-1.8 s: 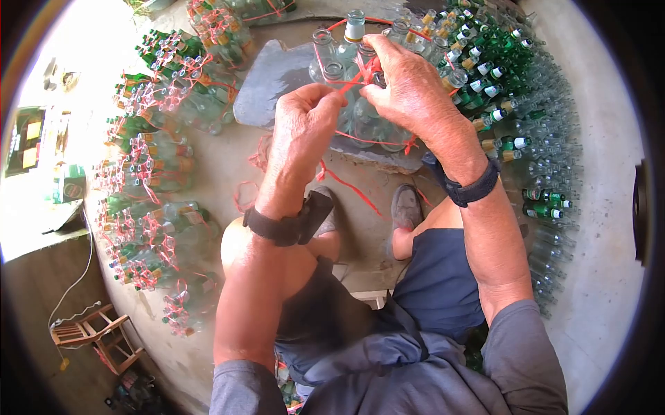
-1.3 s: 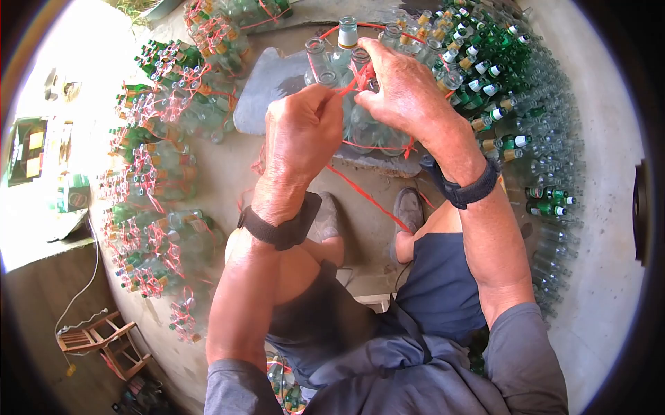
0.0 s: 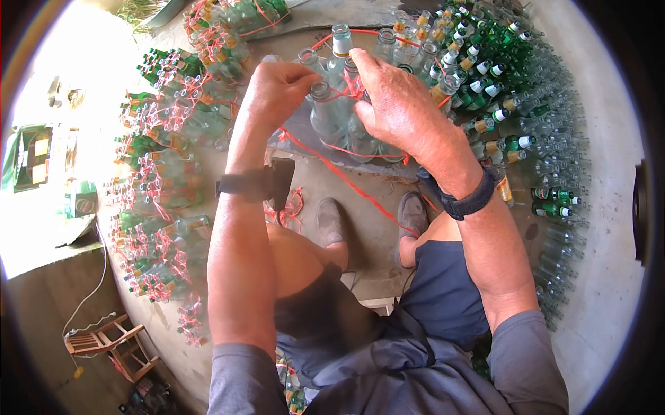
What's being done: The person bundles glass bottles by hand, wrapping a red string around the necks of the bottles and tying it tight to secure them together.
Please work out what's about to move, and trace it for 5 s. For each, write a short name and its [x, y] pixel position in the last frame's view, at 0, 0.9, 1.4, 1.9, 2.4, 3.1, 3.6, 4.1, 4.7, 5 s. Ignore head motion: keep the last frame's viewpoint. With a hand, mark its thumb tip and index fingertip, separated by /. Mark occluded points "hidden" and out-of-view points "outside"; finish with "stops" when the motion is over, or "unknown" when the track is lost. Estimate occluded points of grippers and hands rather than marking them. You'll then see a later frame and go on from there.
bundle of glass bottles: [372, 98] [373, 96] [384, 84] [383, 84] [383, 87] [375, 92] stops
red string: [324, 95] [329, 101] [386, 110] [377, 115] [373, 121] [367, 114] [362, 113] [359, 111] [367, 108] [368, 107]
left hand: [316, 78]/[314, 78] [315, 87]/[312, 88] [377, 114]/[373, 117] [368, 120]/[369, 119] [366, 129]/[365, 132] [366, 115]/[361, 130] [364, 110]/[357, 130] [362, 114]/[359, 131] [367, 111]/[364, 131] [366, 110]/[368, 128]
right hand: [361, 99]/[355, 59] [410, 110]/[427, 98] [439, 74]/[433, 55] [436, 76]/[435, 57] [435, 77]/[436, 56] [385, 100]/[375, 95] [384, 109]/[370, 114] [384, 107]/[376, 103] [391, 86]/[387, 81] [381, 102]/[391, 89]

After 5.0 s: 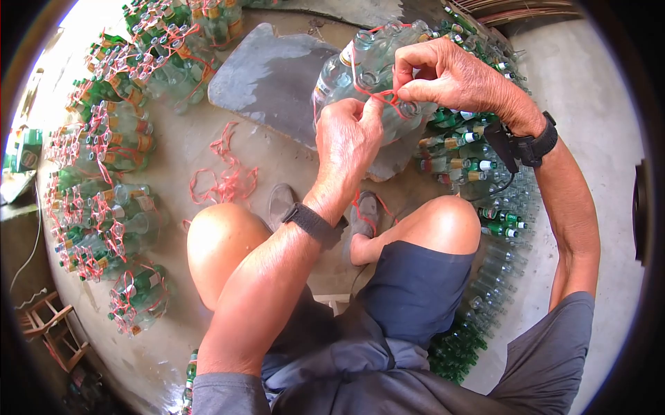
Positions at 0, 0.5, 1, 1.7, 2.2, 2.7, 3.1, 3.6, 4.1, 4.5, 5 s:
bundle of glass bottles: [375, 84] [375, 84] [375, 84] [375, 84] [375, 84] [375, 84] [375, 84] [381, 86] [387, 88] [391, 87] [401, 90]
red string: [383, 96] [393, 100] [401, 89] [402, 85] [393, 84] [392, 89] [387, 97] [377, 101] [373, 100] [376, 97] [380, 89]
left hand: [378, 99]/[369, 117] [381, 102]/[376, 114] [391, 98]/[383, 112] [396, 92]/[387, 106] [392, 92]/[387, 108] [388, 100]/[383, 117] [375, 103]/[369, 116] [367, 104]/[361, 114] [362, 105]/[351, 112] [364, 101]/[354, 103] [377, 65]/[370, 65]
right hand: [406, 95]/[418, 87] [415, 76]/[425, 69] [412, 70]/[423, 61] [414, 57]/[413, 51] [400, 55]/[397, 50] [408, 62]/[402, 64] [408, 65]/[400, 62] [389, 104]/[408, 58] [397, 91]/[408, 75] [390, 101]/[405, 59] [395, 104]/[404, 64]

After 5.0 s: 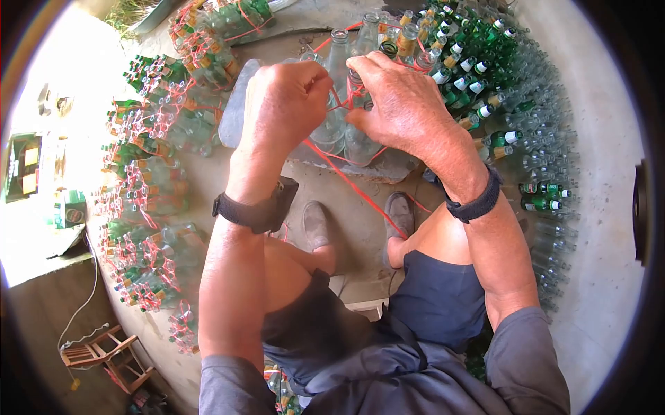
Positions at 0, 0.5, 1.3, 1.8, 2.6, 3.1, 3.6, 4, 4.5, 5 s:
bundle of glass bottles: [370, 91] [364, 92] [364, 94] [366, 85] [357, 87] stops
red string: [339, 102] [324, 105] [312, 105] [370, 120] [361, 120] [352, 116] [353, 115] [352, 113] [356, 109] [368, 113]
left hand: [326, 81]/[321, 83] [313, 83]/[313, 81] [307, 92]/[309, 98] [370, 126]/[370, 125] [353, 123]/[353, 128] [350, 120]/[345, 135] [351, 121]/[350, 132] [354, 118]/[351, 134] [357, 118]/[358, 135] [364, 117]/[366, 135]
right hand: [362, 109]/[358, 66] [360, 101]/[361, 76] [359, 114]/[374, 101] [409, 96]/[402, 75] [394, 95]/[375, 92] [381, 103]/[356, 120] [380, 107]/[368, 111] [379, 96]/[360, 101] [380, 90]/[373, 88] [376, 105]/[380, 91]

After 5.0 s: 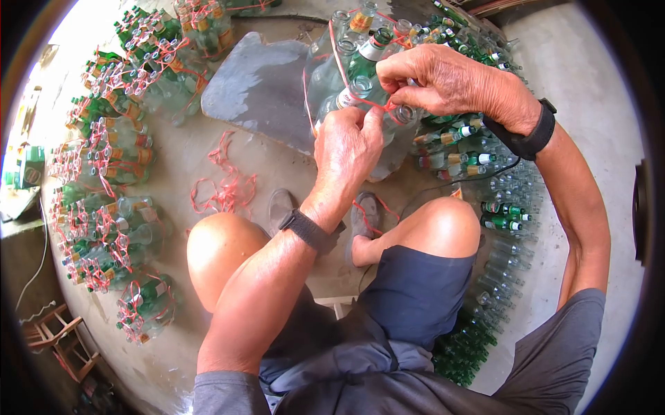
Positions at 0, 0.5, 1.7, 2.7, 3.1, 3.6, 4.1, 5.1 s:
red string: [384, 107] [393, 100] [389, 96] [383, 101] [376, 104] [369, 107] [364, 103] [366, 90]
left hand: [377, 110]/[370, 128] [380, 112]/[375, 118] [377, 112]/[378, 118] [371, 116]/[375, 122] [360, 120]/[364, 123] [358, 121]/[362, 124] [348, 115]/[349, 117] [359, 66]/[356, 67]
right hand: [399, 101]/[406, 89] [414, 82]/[416, 72] [399, 58]/[400, 56] [396, 63]/[386, 66] [406, 66]/[395, 70] [384, 107]/[390, 59] [390, 99]/[393, 58] [391, 104]/[393, 69]

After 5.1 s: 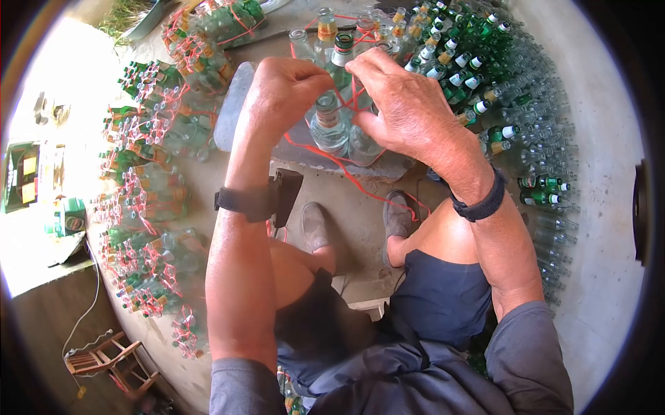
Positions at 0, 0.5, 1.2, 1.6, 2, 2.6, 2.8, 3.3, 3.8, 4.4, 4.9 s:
red string: [341, 101] [328, 103] [353, 109] [363, 112] [358, 114] [353, 121] [352, 120] [342, 119] [345, 116] [347, 113] [351, 109]
left hand: [324, 81]/[326, 80] [313, 92]/[313, 89] [339, 114]/[338, 115] [358, 120]/[357, 126] [349, 122]/[348, 121] [344, 128]/[349, 130] [346, 124]/[348, 133] [347, 120]/[352, 136] [343, 116]/[348, 146] [350, 118]/[358, 142] [347, 114]/[359, 146]
right hand: [368, 108]/[359, 72] [363, 104]/[355, 69] [394, 105]/[396, 88] [397, 95]/[394, 76] [400, 96]/[394, 74] [401, 93]/[393, 74] [397, 82]/[377, 71] [358, 116]/[350, 122] [367, 108]/[356, 114] [361, 103]/[363, 98] [371, 81]/[367, 75]

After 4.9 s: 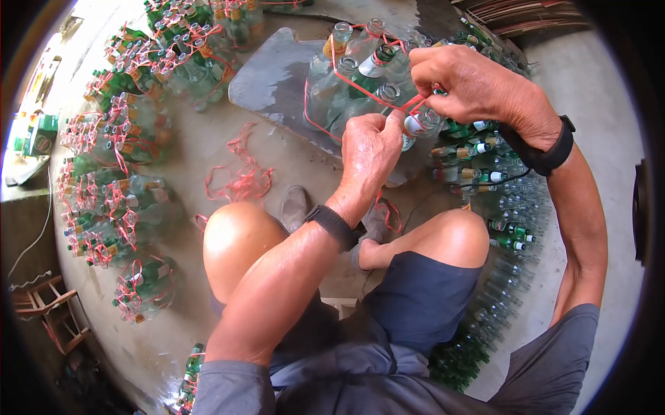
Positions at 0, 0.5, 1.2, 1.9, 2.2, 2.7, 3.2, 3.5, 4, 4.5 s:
red string: [406, 108] [413, 111] [418, 104] [414, 106] [411, 107] [407, 112] [404, 114] [400, 114] [393, 117] [404, 106]
left hand: [399, 110]/[395, 142] [406, 114]/[401, 134] [408, 116]/[405, 122] [405, 114]/[405, 120] [403, 113]/[406, 122] [396, 120]/[399, 127] [389, 126]/[392, 134] [391, 125]/[393, 133] [380, 130]/[381, 136] [391, 102]/[388, 101]
right hand: [437, 92]/[437, 87] [433, 96]/[446, 86] [433, 70]/[433, 67] [427, 66]/[423, 65] [422, 66]/[420, 66] [427, 74]/[421, 71] [429, 90]/[425, 77] [408, 116]/[430, 65] [411, 112]/[429, 66] [413, 113]/[425, 71]

